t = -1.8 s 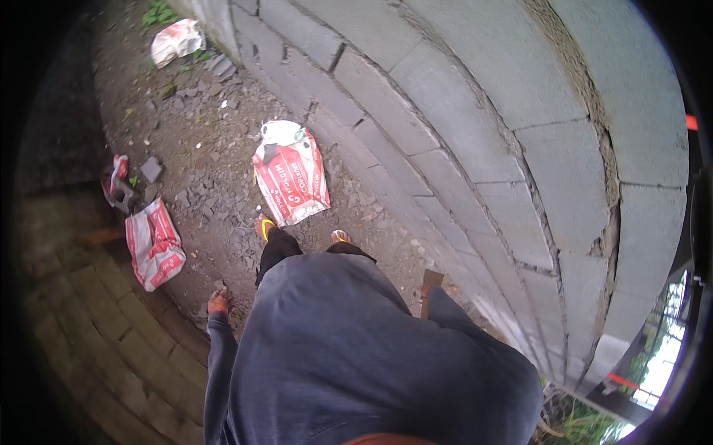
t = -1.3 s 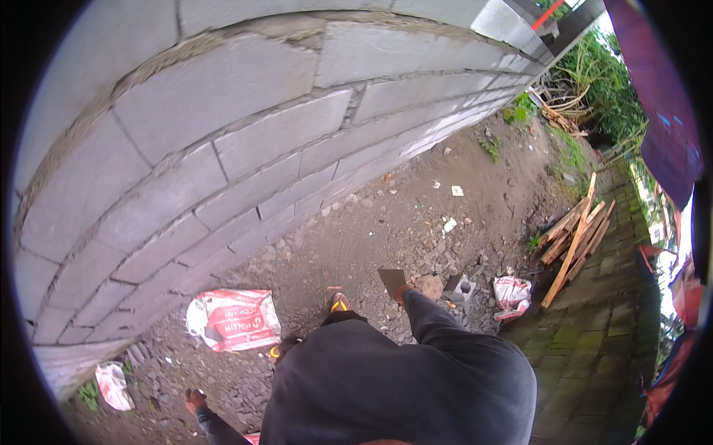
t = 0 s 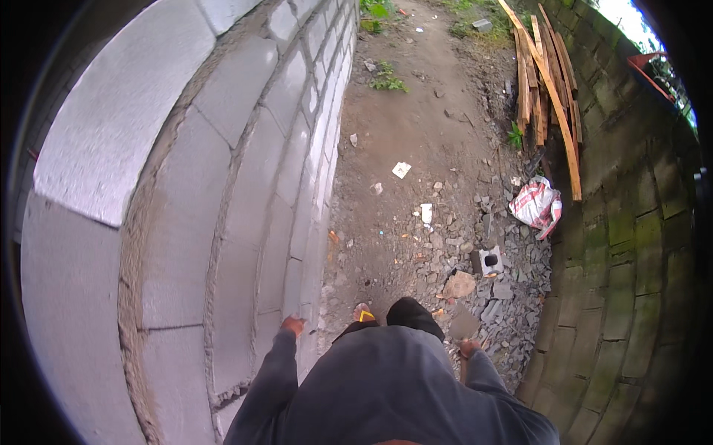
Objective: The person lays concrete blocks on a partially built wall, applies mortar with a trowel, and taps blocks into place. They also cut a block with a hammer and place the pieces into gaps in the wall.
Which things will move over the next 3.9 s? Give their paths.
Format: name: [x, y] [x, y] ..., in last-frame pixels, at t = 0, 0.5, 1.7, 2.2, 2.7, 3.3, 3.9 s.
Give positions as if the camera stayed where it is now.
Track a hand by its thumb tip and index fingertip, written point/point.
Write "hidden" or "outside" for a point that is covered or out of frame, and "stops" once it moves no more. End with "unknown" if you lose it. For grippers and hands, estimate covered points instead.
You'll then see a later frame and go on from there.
steel trowel with wooden handle: [463, 326] [467, 281] [482, 99] [469, 59] [465, 42] [480, 33] [488, 30]
left hand: [305, 325]/[305, 316] [326, 239]/[324, 241] [368, 64]/[363, 62] [373, 83]/[371, 89] [397, 23]/[389, 27] [406, 13]/[402, 16] [409, 2]/[403, 6]
right hand: [457, 348]/[459, 351] [454, 295]/[457, 300] [484, 108]/[488, 116] [472, 66]/[477, 71] [468, 47]/[473, 51] [478, 31]/[483, 37] [486, 32]/[490, 37]

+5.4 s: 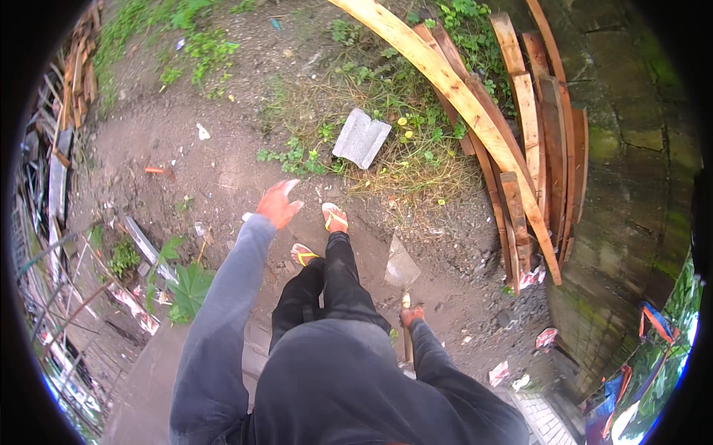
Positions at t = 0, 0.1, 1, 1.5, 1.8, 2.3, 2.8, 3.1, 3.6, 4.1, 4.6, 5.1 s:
steel trowel with wooden handle: [402, 271] [397, 266] [402, 267] [429, 217] [459, 79] hidden hidden hidden hidden hidden hidden hidden
broken gray concrete block piece: [361, 138] [361, 138] [338, 160] [338, 174] [262, 266] [270, 372] [272, 426] [279, 441] outside outside outside outside
left hand: [302, 204]/[296, 180] [335, 170]/[337, 147] [319, 163]/[328, 147] [324, 187]/[322, 170] [266, 283]/[251, 275] [274, 403]/[255, 397] outside outside/[278, 437] outside outside outside outside
right hand: [401, 310]/[403, 314] [397, 309]/[401, 310] [390, 314]/[393, 319] [423, 263]/[430, 265] [441, 121]/[445, 122] [300, 240]/[301, 235] [248, 425]/[255, 423] outside outside outside outside outside

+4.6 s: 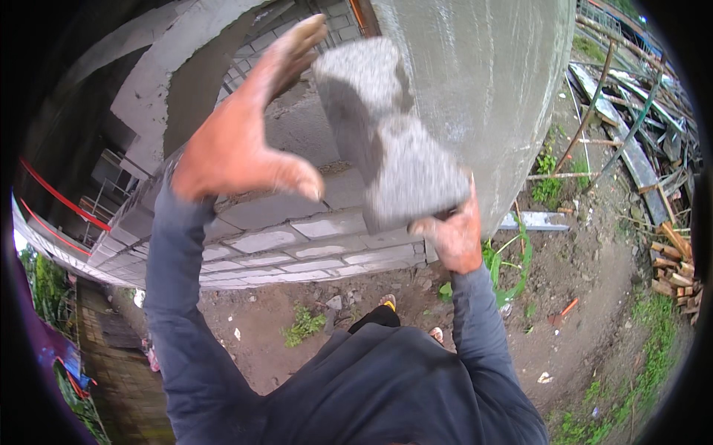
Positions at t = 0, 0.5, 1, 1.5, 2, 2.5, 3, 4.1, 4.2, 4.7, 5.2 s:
broken gray concrete block piece: [387, 136] [340, 62] [352, 76] [357, 76] [357, 75] [352, 79] [356, 80] [541, 368] [535, 378] outside outside
left hand: [326, 214]/[328, 32] [305, 21]/[317, 4] [331, 48]/[351, 18] [326, 52]/[346, 39] [334, 55]/[342, 33] [327, 60]/[335, 37] [324, 56]/[336, 40] [504, 401]/[533, 361] [506, 407]/[527, 378] outside outside
right hand: [400, 234]/[434, 170] [351, 107]/[391, 70] [360, 110]/[406, 79] [365, 104]/[403, 77] [379, 121]/[400, 120] [380, 106]/[376, 113] [392, 118]/[390, 128] [522, 405]/[543, 391] [511, 416]/[530, 404] outside outside

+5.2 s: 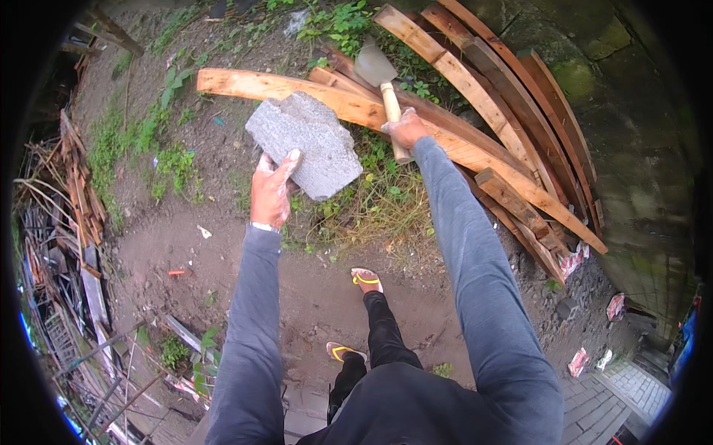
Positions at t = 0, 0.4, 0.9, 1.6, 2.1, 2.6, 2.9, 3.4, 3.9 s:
steel trowel with wooden handle: [379, 71] [377, 92] [458, 98] [487, 90] [645, 238] [566, 117] [407, 146] [387, 116] [383, 133]
broken gray concrete block piece: [305, 142] [345, 118] [358, 108] [350, 116] [349, 119] [349, 114] [357, 113] [350, 113] [343, 114]
left hand: [300, 151]/[293, 139] [343, 121]/[334, 107] [345, 107]/[341, 100] [340, 115]/[336, 113] [340, 115]/[335, 114] [338, 110]/[336, 111] [344, 109]/[342, 109] [344, 110]/[338, 105] [337, 113]/[333, 110]
right hand: [391, 124]/[408, 117] [429, 165]/[434, 161] [418, 194]/[427, 195] [420, 186]/[427, 183] [441, 169]/[445, 169] [426, 173]/[434, 180] [421, 217]/[426, 218] [415, 184]/[422, 186] [412, 215]/[417, 215]

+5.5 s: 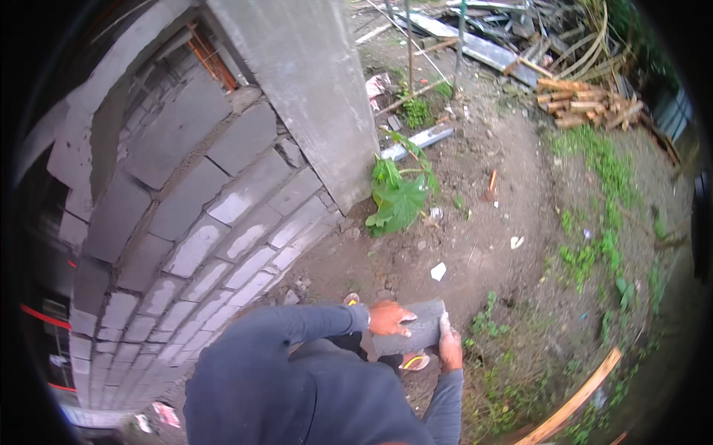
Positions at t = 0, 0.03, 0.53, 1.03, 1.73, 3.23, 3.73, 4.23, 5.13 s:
broken gray concrete block piece: [412, 327] [406, 320] [290, 187] [196, 60] [191, 58] [215, 74] stops
left hand: [410, 333]/[416, 314] [402, 327]/[407, 309] [294, 216]/[290, 193] [201, 76]/[174, 55] [185, 60]/[170, 35] [207, 84]/[194, 53] [203, 83]/[194, 56] [200, 82]/[191, 59] [196, 76]/[195, 54]
right hand: [448, 315]/[436, 322] [438, 306]/[431, 314] [288, 189]/[317, 171] [172, 51]/[191, 36] [179, 55]/[192, 35] [201, 78]/[216, 55] [200, 76]/[215, 56] [197, 76]/[213, 57] [199, 75]/[217, 49]

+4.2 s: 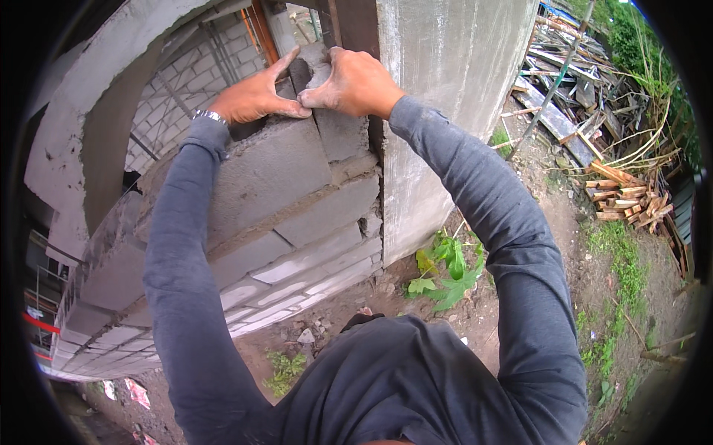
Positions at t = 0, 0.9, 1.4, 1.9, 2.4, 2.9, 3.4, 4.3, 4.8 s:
broken gray concrete block piece: [332, 113] [338, 111] [345, 89] [316, 118] [329, 107] [336, 102] [327, 74] [199, 342] [258, 399]
left hand: [307, 116]/[292, 49] [305, 103]/[303, 45] [327, 72]/[309, 38] unknown
right hand: [306, 101]/[341, 72] [310, 100]/[350, 59] [355, 130]/[396, 93] [356, 156]/[349, 158] [348, 150]/[341, 161] [354, 151]/[348, 160] [358, 145]/[355, 154] [277, 298]/[280, 322] [246, 383]/[251, 388]

